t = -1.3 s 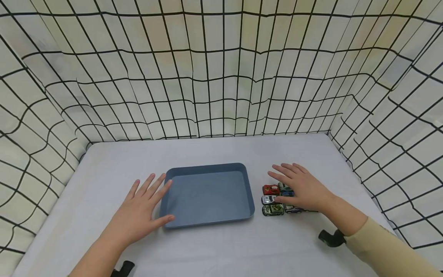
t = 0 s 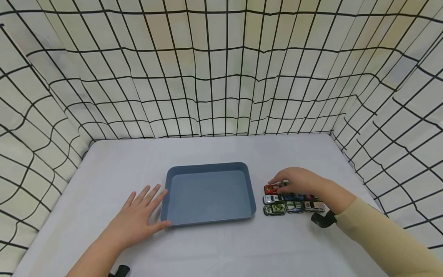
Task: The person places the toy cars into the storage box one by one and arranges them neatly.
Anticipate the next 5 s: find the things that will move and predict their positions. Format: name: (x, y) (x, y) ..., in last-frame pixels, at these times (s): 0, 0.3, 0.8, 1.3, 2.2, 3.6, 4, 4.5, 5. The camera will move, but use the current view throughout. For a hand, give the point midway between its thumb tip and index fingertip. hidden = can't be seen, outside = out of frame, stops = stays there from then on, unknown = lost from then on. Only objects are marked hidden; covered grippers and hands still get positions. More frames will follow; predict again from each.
red toy car with yellow and white markings: (272, 189) (272, 190) (271, 190) (270, 190) (266, 177) (203, 195) (193, 202) (185, 206) (182, 211)
right hand: (264, 188) (263, 190) (262, 189) (260, 188) (256, 176) (192, 192) (183, 200) (175, 204) (172, 208)

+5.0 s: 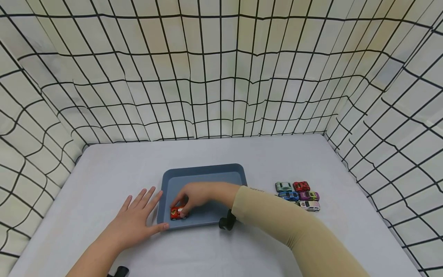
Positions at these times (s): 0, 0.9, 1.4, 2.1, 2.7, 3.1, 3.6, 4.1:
white and dark green toy police car: (268, 199) (268, 199) (268, 199) (268, 199) (268, 199) (268, 199) (266, 198) (267, 189)
right hand: (168, 211) (177, 199) (210, 188) (259, 190) (259, 196) (259, 199) (258, 198) (257, 188)

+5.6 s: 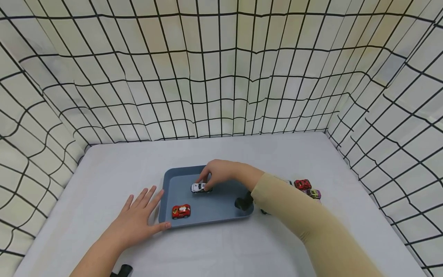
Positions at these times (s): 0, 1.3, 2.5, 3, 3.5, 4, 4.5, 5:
white and dark green toy police car: (201, 188) (178, 196) stops
right hand: (192, 186) (169, 195) (186, 185) (215, 177) (250, 177) (263, 182) (264, 204) (262, 208)

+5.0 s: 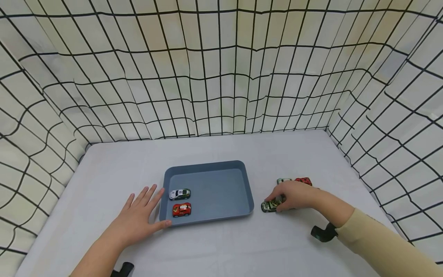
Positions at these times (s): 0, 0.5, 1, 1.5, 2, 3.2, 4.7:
green camouflage toy car: (271, 205) (274, 197) (269, 184) (242, 179) (214, 178) (181, 181) (180, 181)
right hand: (262, 206) (264, 197) (258, 184) (232, 179) (204, 177) (172, 181) (187, 170)

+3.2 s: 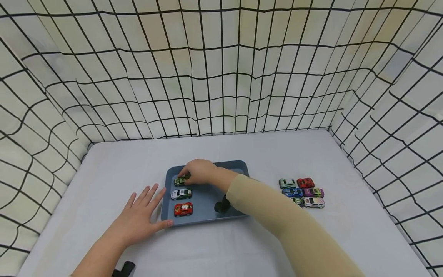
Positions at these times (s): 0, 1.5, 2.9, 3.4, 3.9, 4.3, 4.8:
right hand: (173, 180) (189, 170) (277, 171) (277, 177) (276, 182) (275, 182) (273, 178)

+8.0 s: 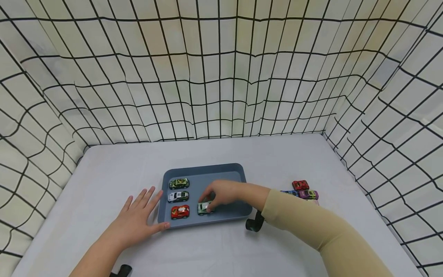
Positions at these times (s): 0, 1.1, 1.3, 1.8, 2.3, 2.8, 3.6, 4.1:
right hand: (195, 207) (196, 202) (200, 200) (224, 190) (260, 188) (276, 190) (277, 194) (274, 193)

